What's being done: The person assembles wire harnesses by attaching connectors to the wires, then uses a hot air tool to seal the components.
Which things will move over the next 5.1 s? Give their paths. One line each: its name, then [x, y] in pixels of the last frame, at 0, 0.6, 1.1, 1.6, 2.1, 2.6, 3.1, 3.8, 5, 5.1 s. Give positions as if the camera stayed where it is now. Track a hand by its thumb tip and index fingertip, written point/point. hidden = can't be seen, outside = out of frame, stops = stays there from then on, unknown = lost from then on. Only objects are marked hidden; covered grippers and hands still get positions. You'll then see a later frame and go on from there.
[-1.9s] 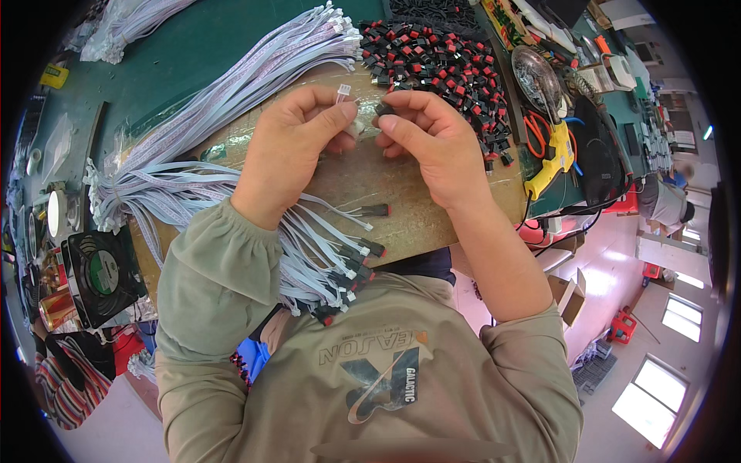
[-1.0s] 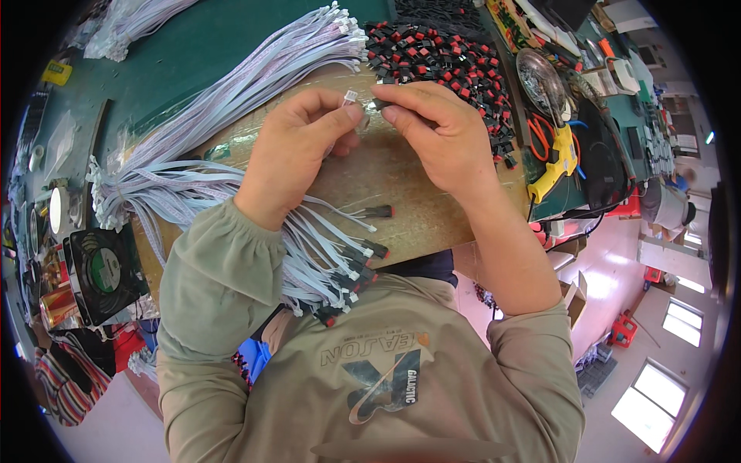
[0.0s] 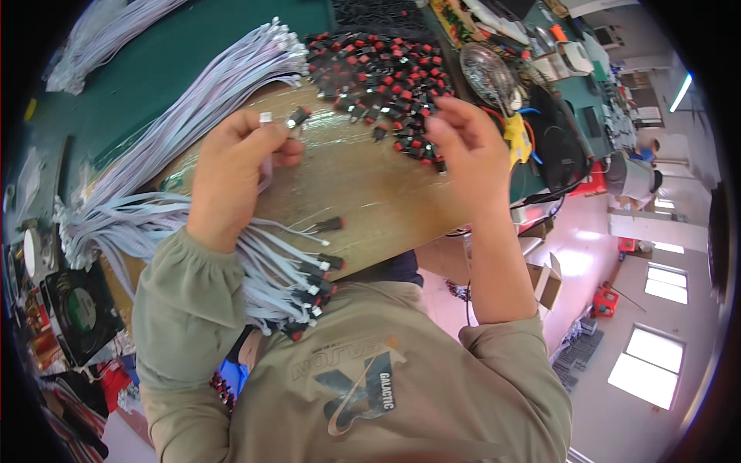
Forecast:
yellow soldering gun: [516, 131] [525, 131] [495, 154] [432, 186] [433, 182] [445, 186] [439, 192] [446, 192] [517, 139] [517, 139]
white ribbon cable: [267, 162] [269, 160] [274, 156] [274, 158] [275, 157] [276, 158] [276, 158] [276, 157] [289, 128] [292, 132]
black and red push-button switch: [298, 117] [299, 113] [298, 110] [301, 109] [301, 109] [301, 108] [301, 107] [300, 107] [328, 126] [331, 132]
left hand: [281, 126]/[283, 131] [279, 122]/[280, 128] [279, 119]/[282, 128] [284, 119]/[286, 127] [284, 120]/[285, 128] [285, 120]/[285, 127] [283, 118]/[285, 125] [287, 119]/[285, 127] [304, 137]/[305, 141] [307, 142]/[307, 143]
right hand: [433, 125]/[441, 104] [514, 155]/[514, 171] [470, 205]/[459, 146] [422, 247]/[416, 183] [416, 240]/[421, 198] [420, 245]/[420, 191] [411, 239]/[418, 222] [416, 239]/[422, 224] [431, 147]/[429, 130] [371, 142]/[369, 120]

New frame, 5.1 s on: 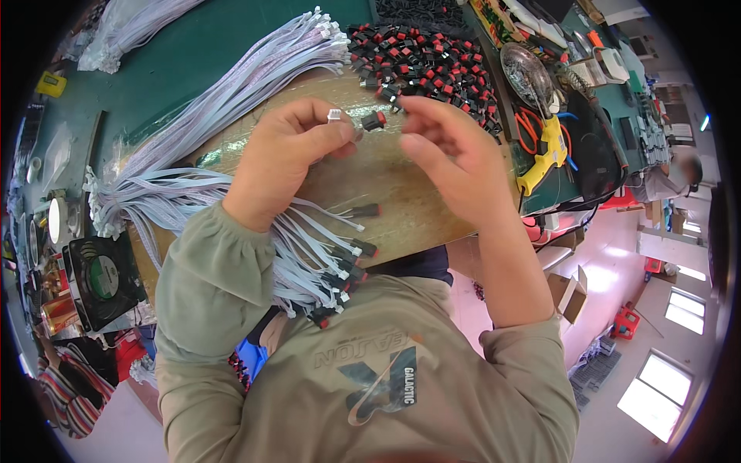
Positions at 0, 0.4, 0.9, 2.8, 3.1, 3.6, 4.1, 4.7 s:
white ribbon cable: [333, 118] [349, 126] [336, 123] [369, 163] [330, 196] [325, 176] stops
black and red push-button switch: [373, 120] [384, 112] [365, 116] [389, 164] [403, 214] [394, 200] stops
left hand: [349, 128]/[348, 130] [356, 139]/[348, 133] [355, 134]/[350, 127] [367, 163]/[369, 132] [324, 89]/[319, 66] [293, 65]/[296, 54] [321, 101]/[324, 96] [324, 100]/[324, 97]
right hand: [412, 133]/[410, 112] [391, 121]/[391, 110] [373, 130]/[374, 110] [396, 178]/[399, 159] [419, 226]/[419, 207] [434, 99]/[433, 85] [399, 20]/[403, 13] [419, 3]/[415, 1]

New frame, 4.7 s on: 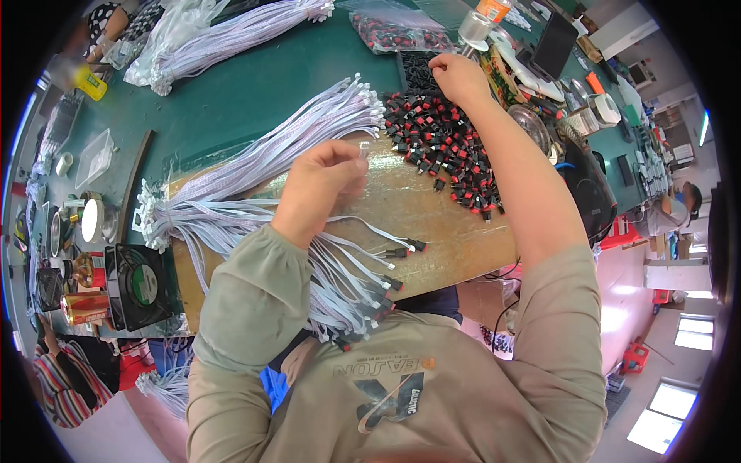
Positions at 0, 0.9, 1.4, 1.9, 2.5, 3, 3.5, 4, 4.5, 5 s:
white ribbon cable: [362, 153] [363, 151] [357, 153] [358, 156] [357, 157] [363, 159] [367, 161] [368, 164] [370, 163] [375, 164]
right hand: [437, 71]/[433, 68] [370, 155]/[370, 151] [400, 131]/[394, 133] [382, 155]/[374, 153] [405, 137]/[402, 134] [390, 149]/[384, 142] [385, 162]/[379, 153] [393, 147]/[384, 141] [385, 159]/[375, 152] [388, 164]/[382, 159]

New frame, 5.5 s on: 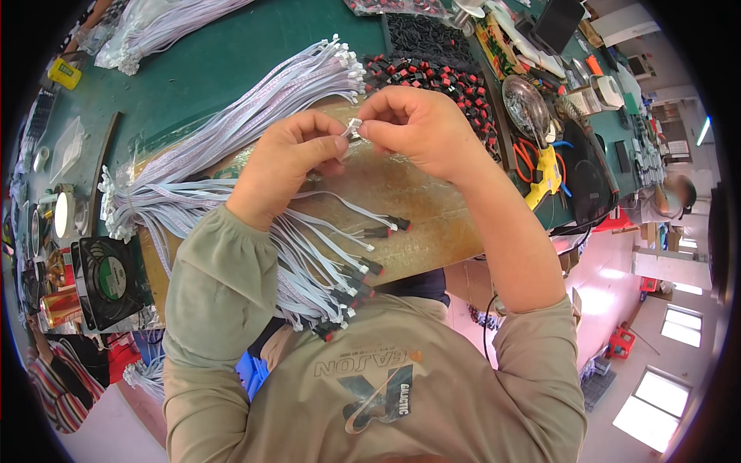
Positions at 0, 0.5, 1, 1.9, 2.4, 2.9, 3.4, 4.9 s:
white ribbon cable: [350, 131] [335, 120] [330, 122] [336, 122] [338, 125] [340, 125] [340, 125] [307, 165]
black and red push-button switch: hidden hidden [393, 123] [370, 119] [366, 127] [367, 129] [366, 131] [348, 127]
left hand: [342, 141]/[344, 136] [338, 129]/[336, 127] [334, 126]/[332, 124] [339, 130]/[339, 127] [341, 132]/[341, 130] [342, 132]/[342, 130] [341, 133]/[343, 128] [327, 135]/[327, 137]
right hand: [365, 129]/[363, 125] [408, 109]/[403, 100] [407, 134]/[398, 122] [382, 120]/[369, 117] [380, 120]/[367, 119] [379, 122]/[366, 124] [378, 125]/[364, 123] [368, 138]/[367, 108]

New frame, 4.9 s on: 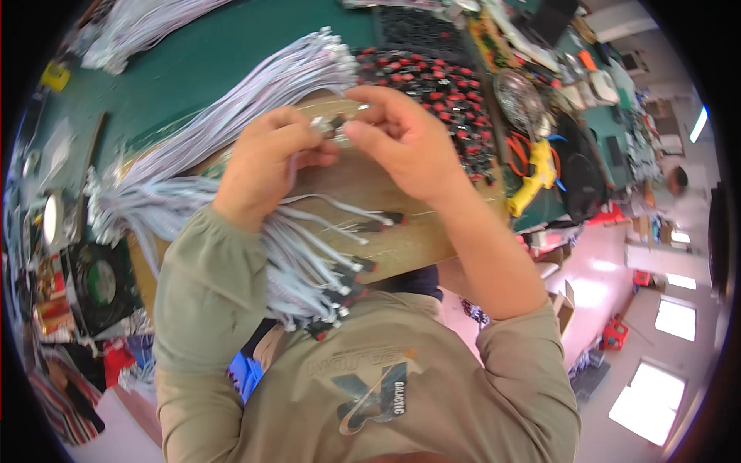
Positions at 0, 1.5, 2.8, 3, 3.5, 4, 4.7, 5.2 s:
yellow soldering gun: [540, 164] [507, 173] [436, 184] [446, 187] [440, 191] [433, 193] [431, 193] [533, 179]
black and red push-button switch: [336, 123] [322, 108] stops
left hand: [314, 131]/[314, 133] [300, 118]/[308, 120] [301, 117]/[304, 122] [301, 116]/[306, 121] [300, 116]/[307, 117] [303, 114]/[308, 113] [303, 114]/[306, 114] [295, 115]/[304, 116]
right hand: [356, 133]/[355, 102] [467, 222]/[466, 158] [423, 243]/[424, 193] [431, 248]/[430, 189] [420, 249]/[428, 201] [417, 242]/[424, 218] [419, 243]/[424, 220] [520, 224]/[509, 175]

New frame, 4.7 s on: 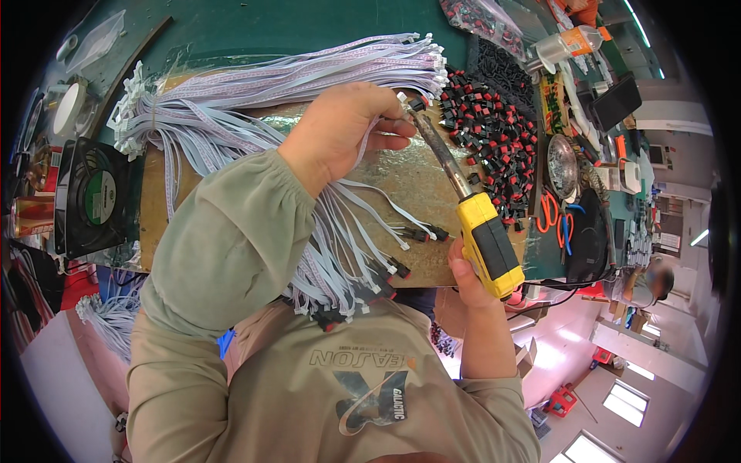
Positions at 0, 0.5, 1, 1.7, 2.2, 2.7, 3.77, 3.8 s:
yellow soldering gun: [480, 223] [566, 241] [483, 226] [494, 227] [578, 228] [563, 230] [574, 233] [574, 233]
white ribbon cable: [365, 139] [366, 136] [365, 138] [366, 139] [361, 137] [381, 151] [428, 145] [428, 144]
black and red push-button switch: [417, 103] [416, 104] [415, 103] [416, 100] [410, 102] [435, 130] [453, 146] [453, 145]
left hand: [399, 106]/[401, 107] [392, 103]/[398, 108] [393, 104]/[400, 105] [397, 105]/[403, 104] [386, 106]/[392, 109] [411, 128]/[409, 130] [429, 163]/[422, 155] [430, 163]/[422, 155]
right hand: [447, 264]/[457, 244] [545, 274]/[543, 229] [448, 262]/[456, 243] [450, 264]/[475, 228] [574, 241]/[558, 228] [561, 236]/[544, 259] [461, 155]/[457, 140] [462, 155]/[459, 139]

